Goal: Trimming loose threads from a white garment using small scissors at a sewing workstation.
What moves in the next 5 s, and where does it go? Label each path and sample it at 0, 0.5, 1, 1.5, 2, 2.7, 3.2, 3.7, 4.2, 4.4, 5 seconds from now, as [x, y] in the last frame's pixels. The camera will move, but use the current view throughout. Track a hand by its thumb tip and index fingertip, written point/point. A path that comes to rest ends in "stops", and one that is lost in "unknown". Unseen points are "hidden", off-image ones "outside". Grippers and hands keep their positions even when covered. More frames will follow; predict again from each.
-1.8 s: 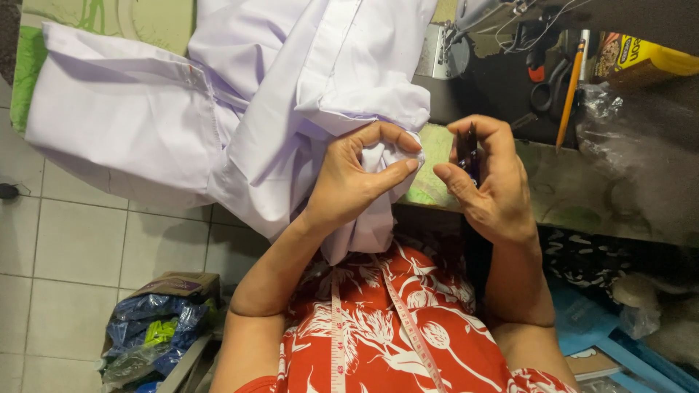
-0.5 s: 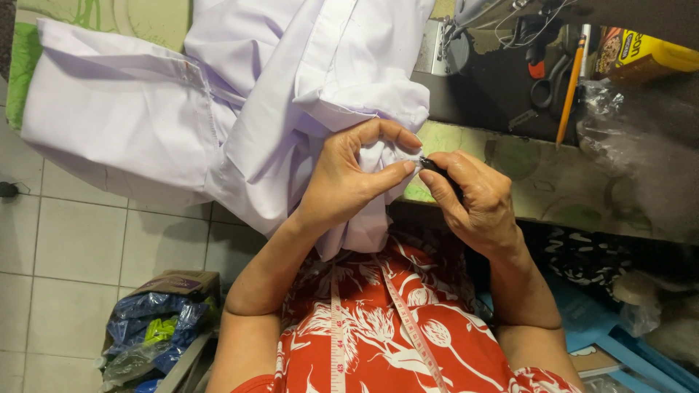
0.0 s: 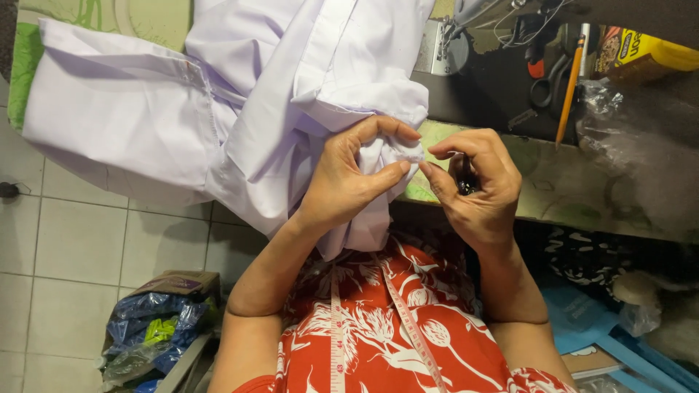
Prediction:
small black thread snips: [464, 175] [485, 165] [439, 176] [437, 173] [440, 170] [438, 174] [436, 176] [436, 176] [435, 176] [436, 178] [486, 165]
left hand: [415, 164]/[417, 130] [413, 163]/[410, 130] [408, 158]/[406, 131] [409, 157]/[406, 134] [410, 158]/[405, 133] [410, 155]/[402, 131] [409, 155]/[397, 131] [407, 158]/[397, 133] [407, 159]/[399, 136] [403, 155]/[396, 134] [399, 151]/[397, 137]
right hand: [424, 157]/[435, 145] [449, 160]/[449, 171] [419, 170]/[424, 159] [418, 167]/[421, 157] [424, 161]/[428, 156] [420, 166]/[423, 161] [417, 169]/[421, 164] [417, 169]/[420, 165] [416, 173]/[418, 174] [406, 174]/[421, 163] [453, 160]/[449, 170]

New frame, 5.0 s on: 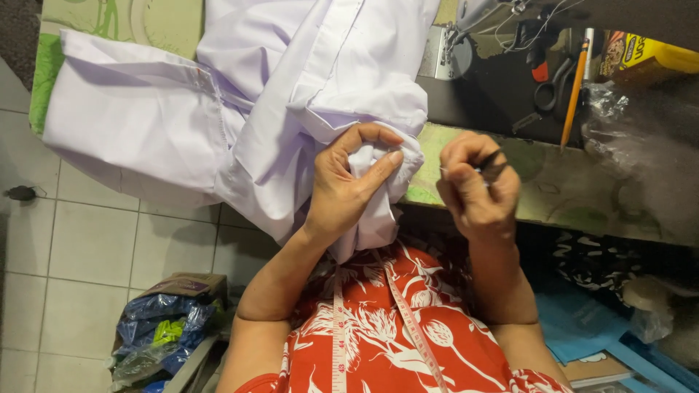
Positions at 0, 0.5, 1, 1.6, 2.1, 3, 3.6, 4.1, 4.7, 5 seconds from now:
white shirt: [277, 106] [276, 108] [278, 108] [282, 105] [288, 104] [310, 109] [268, 93] [291, 100] [287, 99] [285, 97]
small black thread snips: [488, 166] [618, 201] [441, 185] [450, 181] [455, 182] [526, 161] [438, 156] [480, 152] stops
left hand: [402, 153]/[400, 139] [396, 167]/[388, 144] [410, 173]/[406, 145] [405, 167]/[400, 135] [406, 162]/[403, 131] [414, 182]/[424, 157] [357, 155]/[360, 121] [482, 381]/[501, 359] [338, 191]/[345, 183] [315, 194]/[320, 185]
right hand: [455, 162]/[452, 172] [620, 179]/[615, 184] [407, 162]/[411, 161] [416, 159]/[419, 159] [412, 170]/[420, 156] [500, 165]/[502, 152] [430, 157]/[430, 136] [466, 151]/[470, 139] stops

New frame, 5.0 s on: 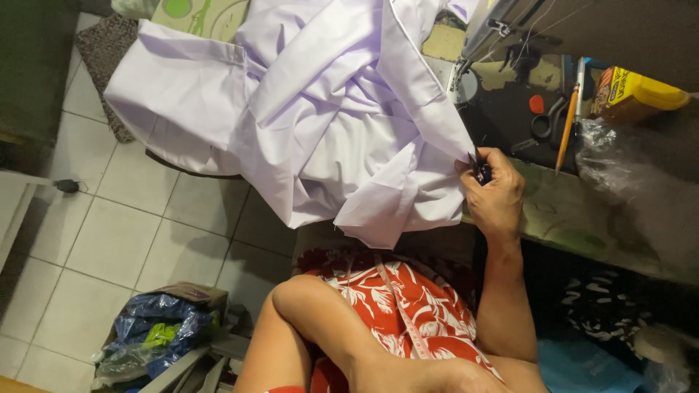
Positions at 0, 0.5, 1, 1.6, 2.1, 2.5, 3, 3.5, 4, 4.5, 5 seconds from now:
small black thread snips: [481, 170] [480, 171] [461, 140] [498, 154] [445, 195] [439, 182] [442, 190] [451, 188] [445, 182] [445, 170] [438, 155]
left hand: [329, 184]/[335, 177] [449, 291]/[454, 269] [432, 179]/[425, 157] [399, 163]/[397, 162] [404, 162]/[400, 162] [391, 159]/[388, 160] [400, 163]/[397, 162] [402, 177]/[396, 168] [403, 170]/[394, 156] [394, 153]/[392, 153] [400, 151]/[401, 139]
right hand: [463, 164]/[468, 159] [455, 165]/[471, 150] [442, 135]/[448, 129] [473, 152]/[472, 150] [409, 178]/[433, 161] [430, 165]/[425, 167] [423, 168]/[423, 169] [428, 171]/[433, 159] [412, 169]/[417, 160] [410, 161]/[414, 149] [412, 144]/[419, 137]

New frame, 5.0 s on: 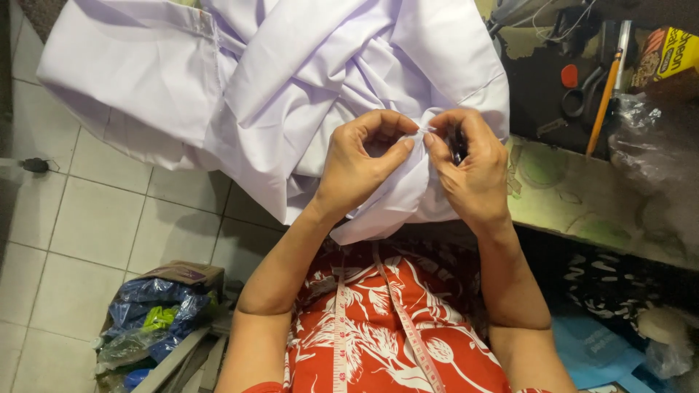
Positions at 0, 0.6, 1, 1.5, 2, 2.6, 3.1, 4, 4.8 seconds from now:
small black thread snips: [458, 145] [437, 152] [437, 151] [438, 153] [433, 155] [427, 153] [436, 156] [442, 165] [471, 163]
left hand: [414, 143]/[415, 128] [413, 142]/[411, 124] [414, 142]/[413, 125] [414, 144]/[413, 127] [413, 144]/[408, 129] [412, 145]/[400, 129] [411, 143]/[414, 134] [411, 144]/[404, 127] [411, 147]/[403, 128]
right hand: [427, 132]/[436, 123] [421, 149]/[425, 142] [422, 148]/[426, 140] [421, 150]/[425, 146] [419, 151]/[423, 147] [417, 152]/[420, 147] [423, 153]/[426, 148] [413, 146]/[422, 129] [428, 141]/[437, 121]

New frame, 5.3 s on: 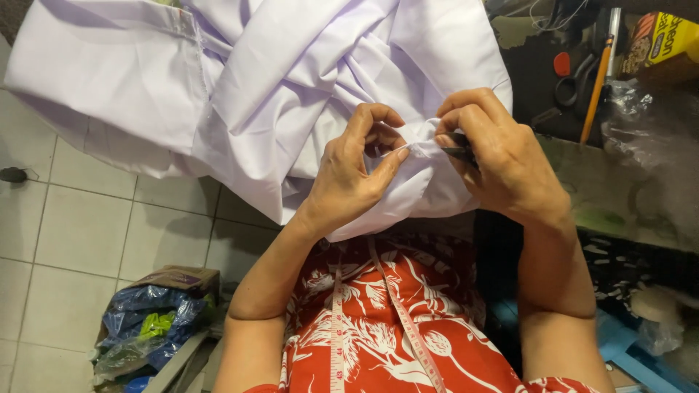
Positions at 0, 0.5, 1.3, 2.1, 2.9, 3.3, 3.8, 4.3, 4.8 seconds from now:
white shirt: [286, 93] [293, 101] [292, 100] [303, 98] [296, 95] [288, 105] [271, 116] [276, 112] [272, 101]
small black thread snips: [461, 150] [439, 182] [470, 172] [556, 193] [611, 182] [641, 163] [430, 276] [428, 235] [492, 198]
left hand: [406, 152]/[397, 126] [412, 173]/[416, 150] [410, 149]/[412, 132] [405, 103]/[412, 92] [362, 145]/[366, 130] [356, 204]/[359, 201] [351, 230]/[331, 249] [337, 228]/[340, 223] [333, 190]/[343, 185]
right hand: [442, 138]/[448, 128] [423, 169]/[421, 167] [432, 159]/[436, 152] [504, 173]/[515, 167] [574, 153]/[585, 147] [628, 97]/[609, 102] [374, 286]/[411, 223] [416, 210]/[406, 206] [482, 184]/[469, 169]

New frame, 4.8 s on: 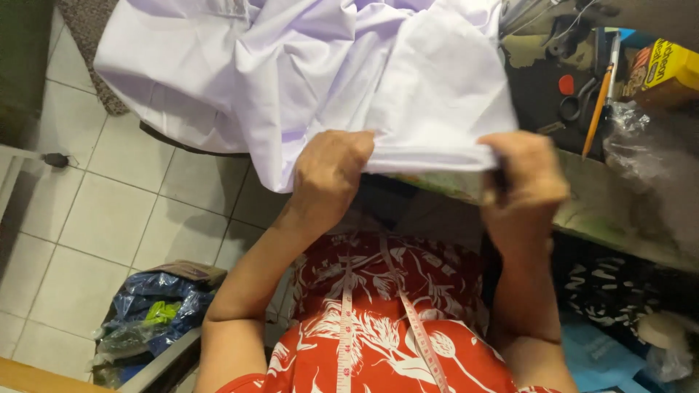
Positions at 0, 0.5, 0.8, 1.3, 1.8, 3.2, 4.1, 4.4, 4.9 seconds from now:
white shirt: [319, 71] [296, 68] [290, 69] [289, 71] [286, 70] [288, 71] stops
small black thread snips: [499, 175] [389, 53] [434, 51] [446, 123] [405, 127] [415, 124] [427, 151] [427, 140] [402, 200]
left hand: [362, 146]/[370, 148] [357, 127]/[373, 127] [377, 137]/[378, 115] [378, 134]/[372, 110] [379, 123]/[368, 101] [378, 126]/[370, 105] [383, 119]/[372, 103] [383, 115]/[372, 101] [366, 101]/[356, 93]
right hand: [491, 164]/[480, 145] [397, 54]/[390, 44] [415, 49]/[417, 25] [416, 126]/[422, 113] [393, 126]/[392, 119] [400, 123]/[401, 113] [394, 137]/[399, 135] [404, 127]/[402, 126] [378, 200]/[378, 199]

